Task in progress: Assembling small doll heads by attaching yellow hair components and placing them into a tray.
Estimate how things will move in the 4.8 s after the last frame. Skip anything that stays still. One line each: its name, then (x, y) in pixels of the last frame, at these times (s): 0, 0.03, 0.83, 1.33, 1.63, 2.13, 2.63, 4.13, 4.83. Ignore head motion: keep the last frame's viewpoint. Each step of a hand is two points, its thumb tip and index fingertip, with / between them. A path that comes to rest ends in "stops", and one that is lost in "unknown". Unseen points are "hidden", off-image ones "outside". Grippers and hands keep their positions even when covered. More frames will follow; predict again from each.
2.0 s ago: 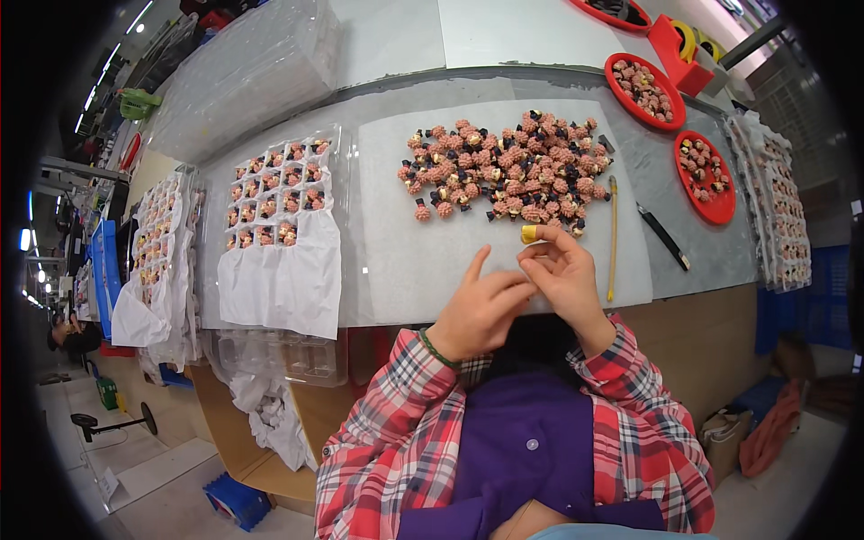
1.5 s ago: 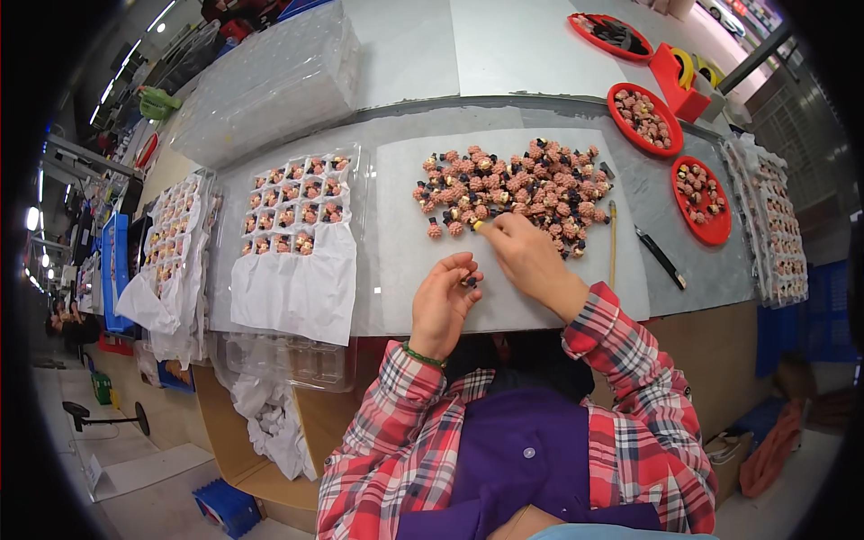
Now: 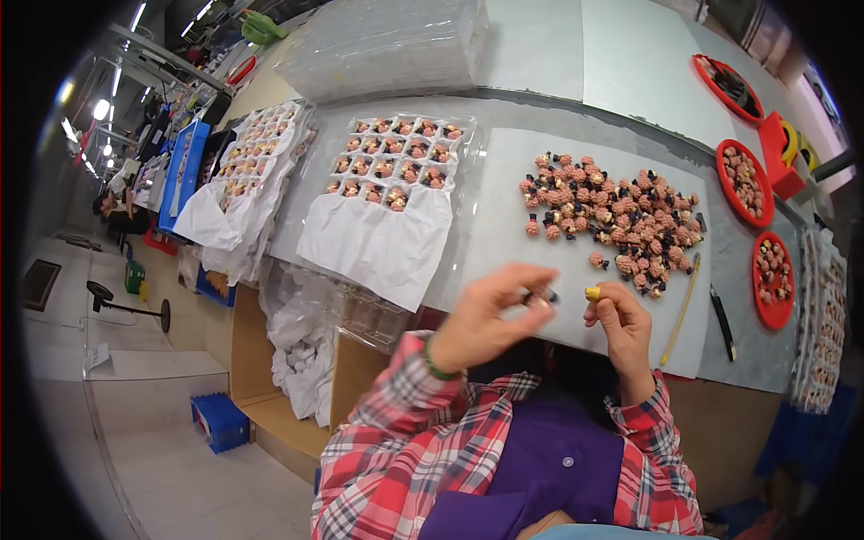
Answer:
black craft knife: (722, 321) (722, 321) (722, 321) (722, 321) (725, 312) (729, 317) (720, 293) stops
thin yellow-handled tool: (680, 309) (680, 309) (680, 309) (680, 309) (680, 309) (695, 296) (690, 309) hidden (687, 324)
pink-haired doll figurine: (543, 297) (520, 281) (428, 202) stops
left hand: (544, 308)/(552, 271) (523, 291)/(526, 252) (447, 216)/(412, 184) outside (592, 107)/(605, 99) (587, 312)/(596, 296) (589, 309)/(598, 301) (607, 300)/(606, 244) (615, 313)/(609, 237)
right hand: (599, 301)/(587, 296) (600, 301)/(589, 296) (604, 323)/(608, 314) (715, 324)/(725, 315) (722, 335)/(732, 326) (688, 322)/(697, 303) (714, 297)/(720, 279) (657, 182)/(656, 179) (686, 265)/(690, 247)

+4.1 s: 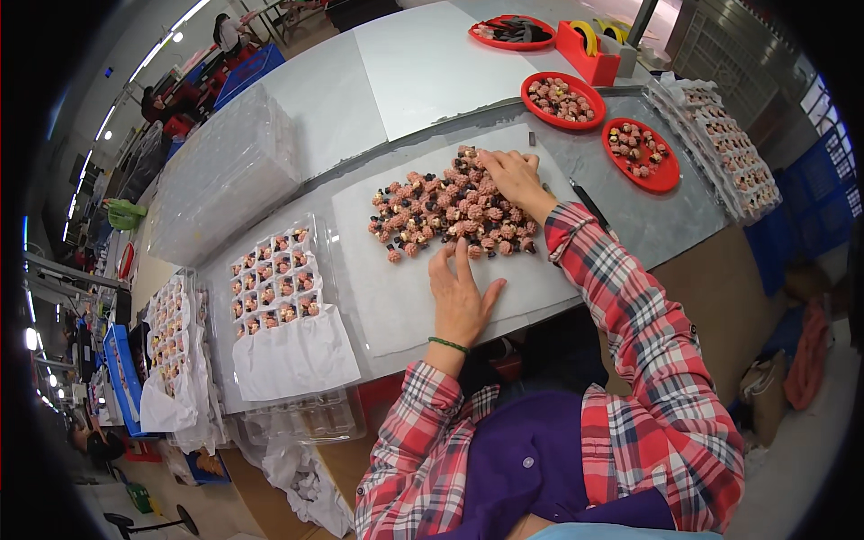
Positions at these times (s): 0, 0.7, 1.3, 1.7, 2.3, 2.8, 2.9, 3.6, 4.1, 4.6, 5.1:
thin yellow-handled tool: hidden (582, 250) (569, 229) stops
pink-haired doll figurine: hidden hidden (499, 269) (496, 272) (492, 277) (488, 281) (488, 281) (504, 289) (233, 345) (237, 339) (240, 333)
left hand: (498, 283)/(462, 242) (509, 288)/(457, 235) (488, 270)/(492, 260) (491, 280)/(491, 257) (482, 274)/(489, 265) (501, 278)/(504, 265) (502, 281)/(502, 265) (510, 293)/(500, 259) (245, 337)/(229, 326) (252, 350)/(234, 345) (254, 327)/(232, 327)
right hand: (481, 161)/(483, 158) (545, 206)/(539, 190) (503, 281)/(500, 249) (508, 279)/(512, 245) (542, 264)/(542, 238) (524, 284)/(521, 259) (522, 285)/(520, 259) (513, 281)/(510, 274) (517, 271)/(508, 270) (511, 283)/(506, 279) (511, 296)/(509, 288)

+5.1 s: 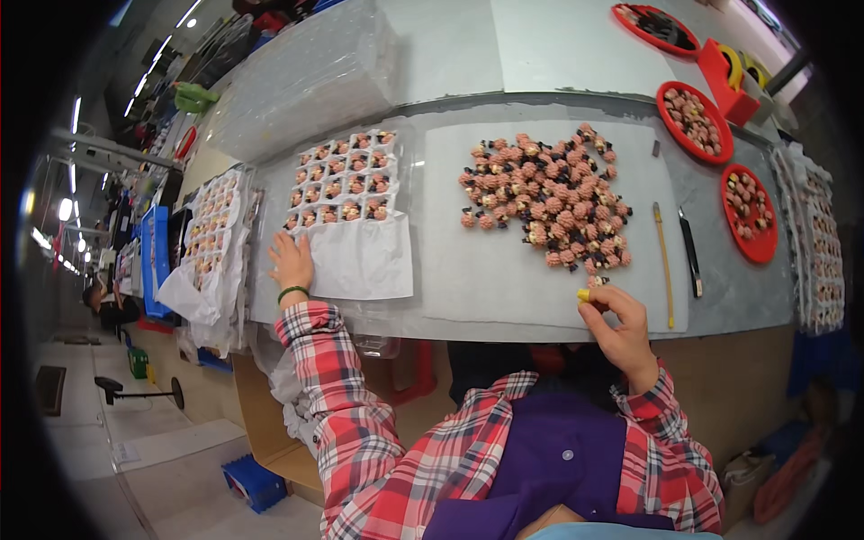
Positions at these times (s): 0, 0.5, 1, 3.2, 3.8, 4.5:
pink-haired doll figurine: (598, 281) (596, 280) (588, 297) (580, 304) (399, 246) hidden
left hand: (303, 240)/(281, 234) (366, 247)/(362, 218) (574, 295)/(575, 280) (560, 291)/(566, 266) (405, 256)/(394, 224) (321, 236)/(289, 230)
right hand: (586, 309)/(587, 299) (593, 291)/(608, 274) (583, 304)/(595, 288) (584, 299)/(587, 287) (600, 286)/(591, 287) (594, 260)/(595, 250)

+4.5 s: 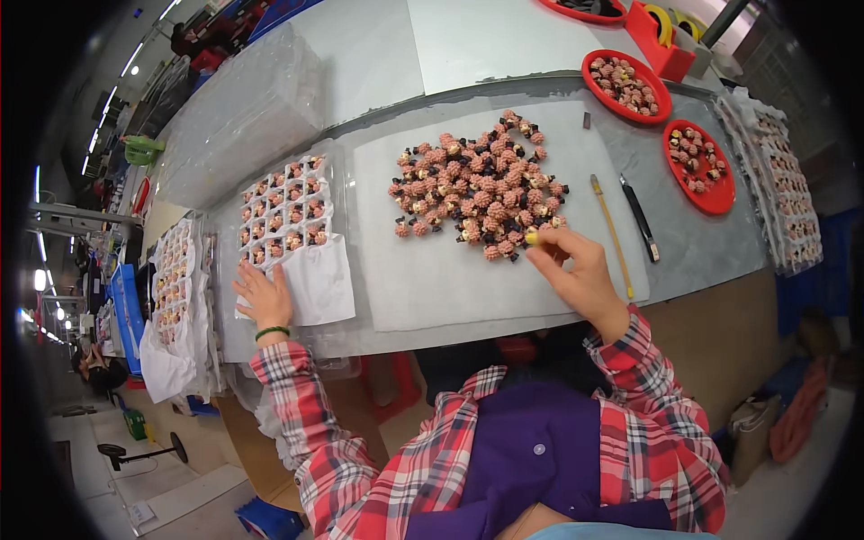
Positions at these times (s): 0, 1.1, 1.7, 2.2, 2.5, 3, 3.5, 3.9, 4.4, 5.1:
black craft knife: (639, 217) (639, 217) (639, 217) (639, 217) (639, 217) (639, 217) (639, 217) (637, 211) (618, 220) (555, 268)
pink-haired doll figurine: (529, 239) (507, 271) (477, 292) (481, 286) (484, 283) (486, 287) (492, 285) (502, 278) stops
left hand: (277, 268)/(247, 267) (503, 282)/(505, 259) (471, 270)/(480, 259) (497, 272)/(501, 254) (496, 279)/(496, 261) (504, 287)/(511, 268) (511, 283)/(511, 264) (515, 275)/(519, 254) (519, 279)/(520, 257) (522, 279)/(523, 257)
right hand: (536, 247)/(536, 237) (520, 288)/(525, 257) (513, 261)/(504, 239) (512, 282)/(517, 249) (517, 288)/(523, 256) (519, 288)/(521, 258) (536, 275)/(533, 250) (641, 221)/(647, 200) (625, 226)/(626, 203) (547, 273)/(548, 257)

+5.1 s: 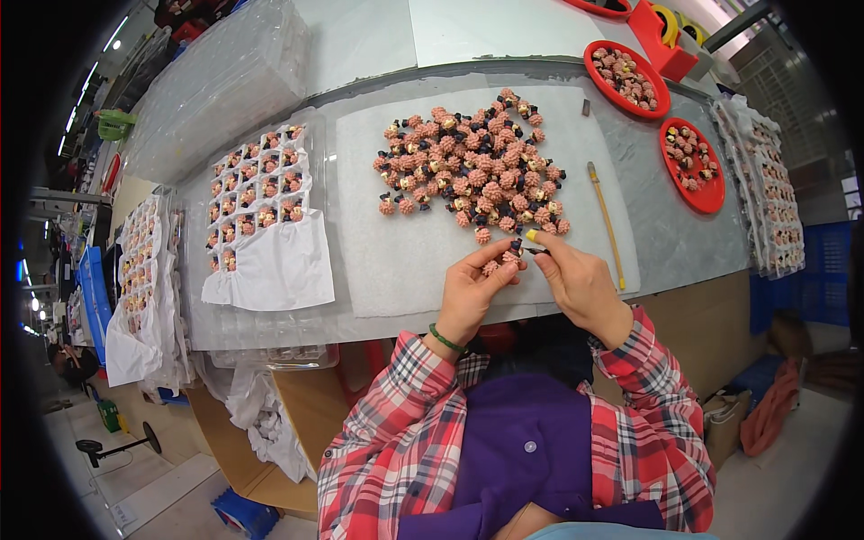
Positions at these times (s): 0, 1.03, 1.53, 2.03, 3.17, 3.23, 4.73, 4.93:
black craft knife: (551, 255) (566, 273) stops
right hand: (541, 260)/(542, 243) (529, 268)/(535, 262) (529, 269)/(537, 267) stops

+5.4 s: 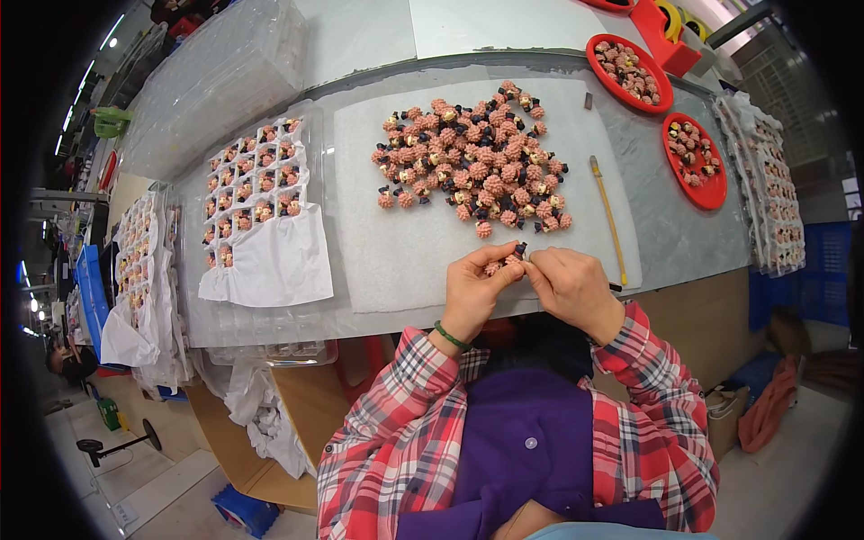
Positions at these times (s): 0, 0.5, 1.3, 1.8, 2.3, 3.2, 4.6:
black craft knife: (567, 271) (568, 271) (568, 274) (568, 275) (568, 272) (625, 200) (650, 228)
small dark sanding block: (589, 101) (589, 101) (589, 101) (589, 101) (589, 101) (589, 101) (539, 228)
right hand: (532, 267)/(541, 268) (532, 266)/(539, 265) (531, 266)/(536, 265) (532, 266)/(537, 265) (531, 267)/(537, 264) (617, 204)/(623, 183) (547, 225)/(538, 213)

